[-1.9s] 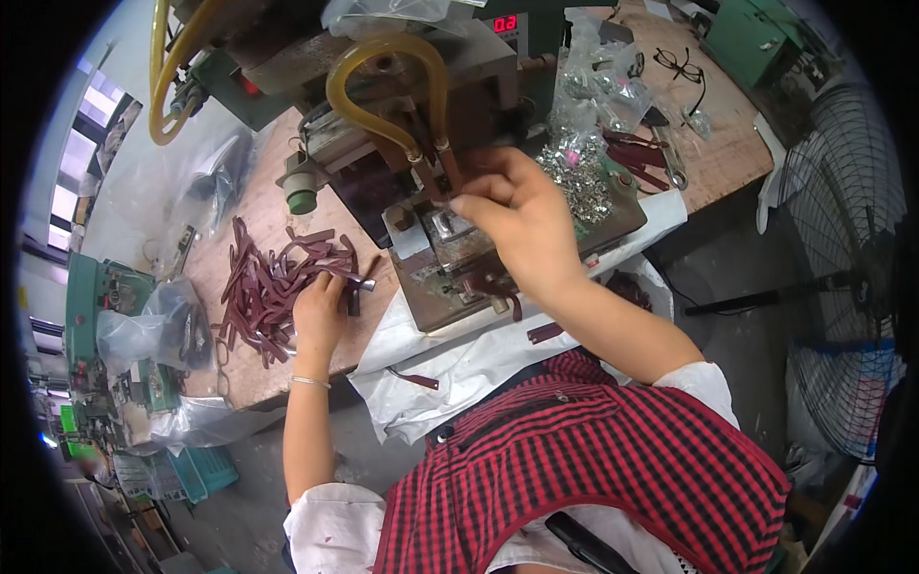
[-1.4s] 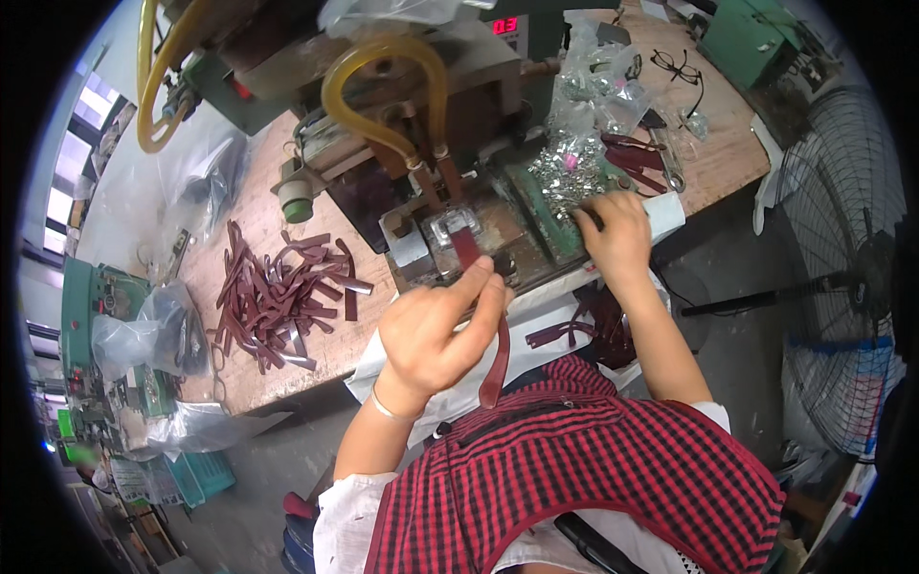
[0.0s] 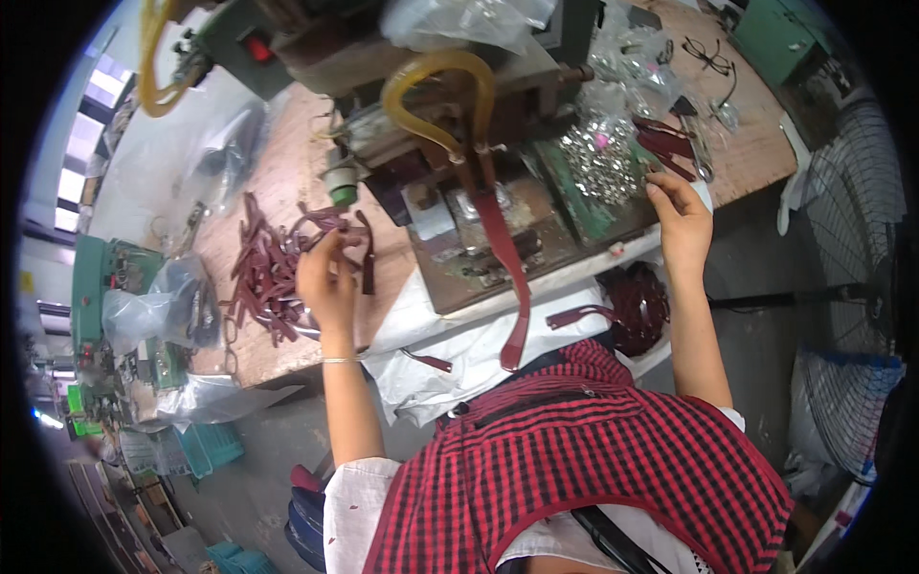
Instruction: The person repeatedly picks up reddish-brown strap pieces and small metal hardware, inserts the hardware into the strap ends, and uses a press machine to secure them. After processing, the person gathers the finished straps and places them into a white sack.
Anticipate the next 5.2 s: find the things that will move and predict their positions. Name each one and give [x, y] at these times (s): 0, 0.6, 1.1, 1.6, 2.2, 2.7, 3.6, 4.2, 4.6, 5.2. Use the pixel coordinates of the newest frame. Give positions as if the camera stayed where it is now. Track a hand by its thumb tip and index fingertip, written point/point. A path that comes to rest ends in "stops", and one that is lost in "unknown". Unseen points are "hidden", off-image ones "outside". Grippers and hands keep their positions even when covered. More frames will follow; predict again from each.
reddish-brown strap piece: [333, 237] [329, 250] [510, 276] [501, 278] [508, 269] [508, 269] hidden hidden hidden hidden
reddish-brown strap piece: hidden hidden hidden hidden [342, 240] [322, 235] [520, 272] [507, 267] stops
left hand: [338, 250]/[336, 234] [346, 246]/[346, 252] [517, 266]/[524, 256] [503, 280]/[509, 267] [368, 255]/[354, 259] [347, 239]/[340, 243] [521, 265]/[522, 260] [398, 340]/[394, 332] [327, 251]/[318, 245] [335, 238]/[338, 242]
right hand: [651, 190]/[649, 176] [501, 185]/[506, 150] [566, 174]/[562, 144] [558, 146]/[563, 143] [588, 148]/[584, 138] [537, 176]/[532, 150] [596, 181]/[601, 158] [605, 160]/[609, 153] [587, 156]/[586, 145] [498, 178]/[501, 151]

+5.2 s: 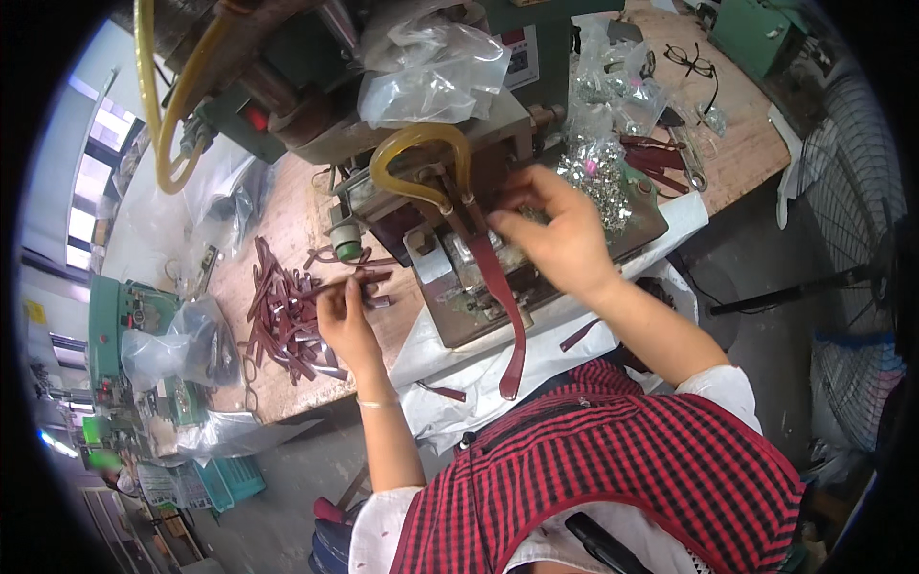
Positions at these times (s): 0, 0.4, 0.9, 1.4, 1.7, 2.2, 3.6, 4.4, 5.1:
reddish-brown strap piece: [504, 301] [523, 310] hidden hidden hidden hidden hidden hidden hidden
reddish-brown strap piece: [342, 284] [375, 292] [516, 311] [516, 307] [516, 307] [516, 307] hidden hidden hidden
reddish-brown strap piece: hidden hidden hidden hidden hidden [313, 250] [513, 304] [518, 315] [523, 298]
reddish-brown strap piece: hidden hidden hidden hidden hidden hidden hidden [295, 263] [340, 277]
left hand: [349, 279]/[351, 281] [363, 333]/[343, 318] [529, 297]/[526, 296] [389, 366]/[386, 363] [322, 270]/[322, 267] [341, 253]/[340, 256] [514, 333]/[510, 320] [306, 270]/[294, 257] [332, 267]/[339, 262]
right hand: [496, 217]/[497, 191] [484, 227]/[486, 179] [599, 208]/[603, 189] [607, 183]/[609, 173] [580, 178]/[577, 165] [561, 215]/[557, 199] [600, 179]/[602, 172] [641, 217]/[641, 204] [487, 228]/[489, 188]

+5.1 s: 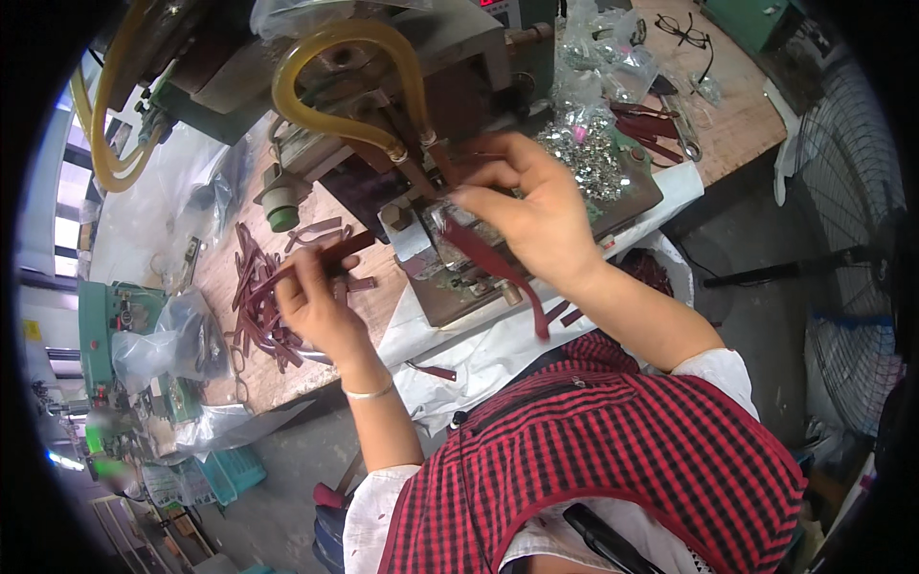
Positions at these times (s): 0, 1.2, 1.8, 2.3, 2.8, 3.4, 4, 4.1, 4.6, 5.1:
reddish-brown strap piece: [313, 263] [495, 284] [495, 284] [495, 284] hidden hidden hidden hidden hidden hidden
reddish-brown strap piece: hidden hidden hidden [329, 269] [474, 293] [493, 280] [493, 280] [493, 280] [493, 280] hidden
reddish-brown strap piece: hidden hidden hidden hidden hidden hidden hidden [318, 265] [340, 271] [357, 342]
left hand: [303, 252]/[310, 247] [251, 306]/[245, 295] [332, 248]/[325, 243] [337, 256]/[339, 249] [495, 282]/[481, 273] [457, 304]/[454, 300] [344, 276]/[344, 264] [322, 271]/[316, 265] [348, 265]/[345, 262] [387, 289]/[385, 289]
right hand: [460, 199]/[460, 156] [586, 160]/[589, 152] [628, 183]/[626, 170] [471, 191]/[474, 160] [518, 191]/[511, 153] [544, 152]/[543, 140] [581, 146]/[580, 136] [613, 162]/[612, 151] [475, 191]/[478, 163] [537, 189]/[538, 154]

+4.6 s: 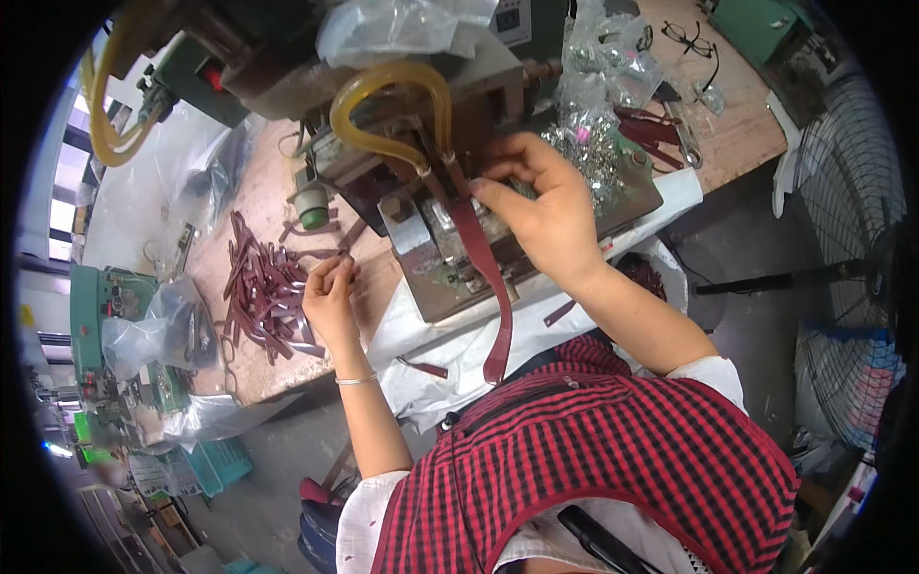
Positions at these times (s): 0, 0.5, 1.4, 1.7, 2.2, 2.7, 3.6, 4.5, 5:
reddish-brown strap piece: [333, 267] [351, 341] [489, 289] [492, 282] [492, 282] [492, 282] hidden hidden hidden
reddish-brown strap piece: hidden hidden hidden hidden [308, 227] [335, 273] [489, 286] stops
left hand: [342, 261]/[339, 258] [383, 288]/[381, 287] [472, 264]/[475, 265] [259, 347]/[245, 337] [323, 243]/[312, 228] [336, 261]/[347, 268] [505, 271]/[503, 270] [308, 237]/[306, 225] [308, 255]/[297, 240]
right hand: [476, 190]/[479, 162] [538, 191]/[540, 155] [554, 162]/[555, 146] [620, 157]/[616, 155] [625, 177]/[626, 167] [471, 185]/[470, 158] [576, 170]/[578, 157] [593, 157]/[587, 149] [471, 188]/[466, 149]

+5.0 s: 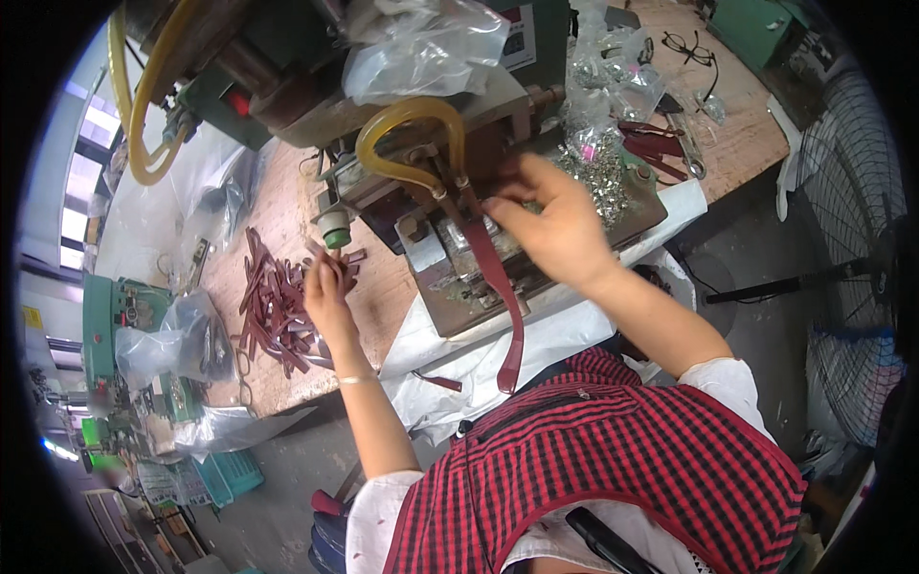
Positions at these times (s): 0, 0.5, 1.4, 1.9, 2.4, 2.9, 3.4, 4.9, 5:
reddish-brown strap piece: [324, 258] [427, 301] [510, 293] [510, 293] [510, 293] hidden hidden hidden hidden
reddish-brown strap piece: hidden hidden hidden hidden hidden [448, 306] [505, 299] [495, 296] [495, 296]
left hand: [329, 265]/[318, 250] [446, 306]/[437, 301] [346, 347]/[336, 336] [335, 268]/[338, 253] [338, 262]/[340, 251] [467, 298]/[466, 297] [509, 276]/[509, 275] [345, 262]/[335, 260] [340, 261]/[331, 259]
right hand: [491, 204]/[486, 168] [487, 231]/[486, 170] [624, 170]/[626, 160] [612, 186]/[610, 178] [495, 205]/[494, 169] [498, 225]/[494, 171] [590, 179]/[595, 169] [600, 203]/[599, 191] [553, 208]/[551, 192]

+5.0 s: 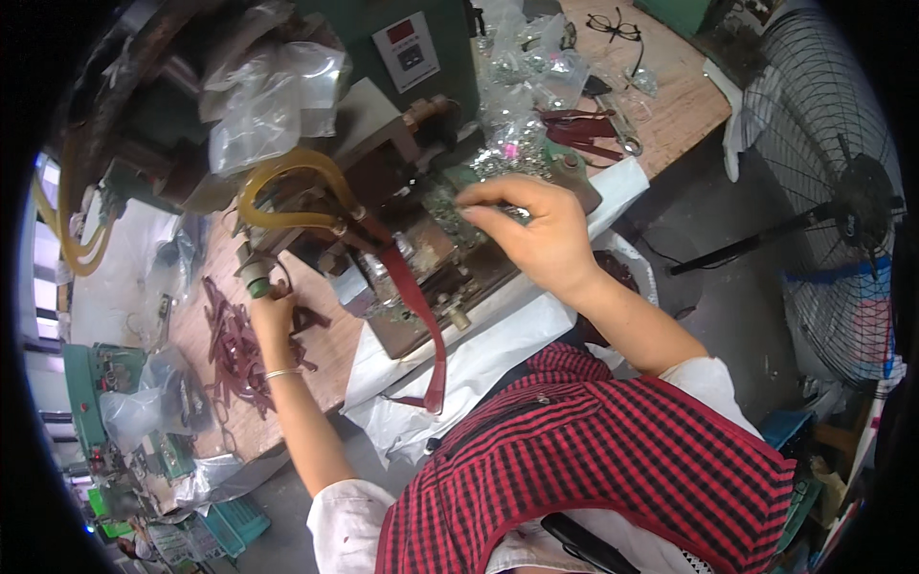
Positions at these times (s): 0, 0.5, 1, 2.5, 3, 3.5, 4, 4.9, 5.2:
reddish-brown strap piece: [281, 284] [228, 293] [433, 314] [474, 293] [451, 296] hidden hidden hidden hidden
reddish-brown strap piece: hidden hidden hidden [317, 293] [273, 333] [434, 310] stops
left hand: [293, 296]/[284, 295] [251, 269]/[244, 261] [433, 311]/[423, 307] [314, 295]/[316, 294] [277, 322]/[279, 317] [442, 290]/[437, 285] [434, 335]/[428, 319] [276, 318]/[272, 305] [290, 307]/[288, 302]
right hand: [472, 214]/[468, 198] [394, 231]/[388, 184] [531, 186]/[533, 170] [550, 199]/[544, 186] [398, 231]/[396, 186] [519, 184]/[520, 162] [495, 167]/[489, 157] [524, 190]/[520, 176] [408, 227]/[403, 191]

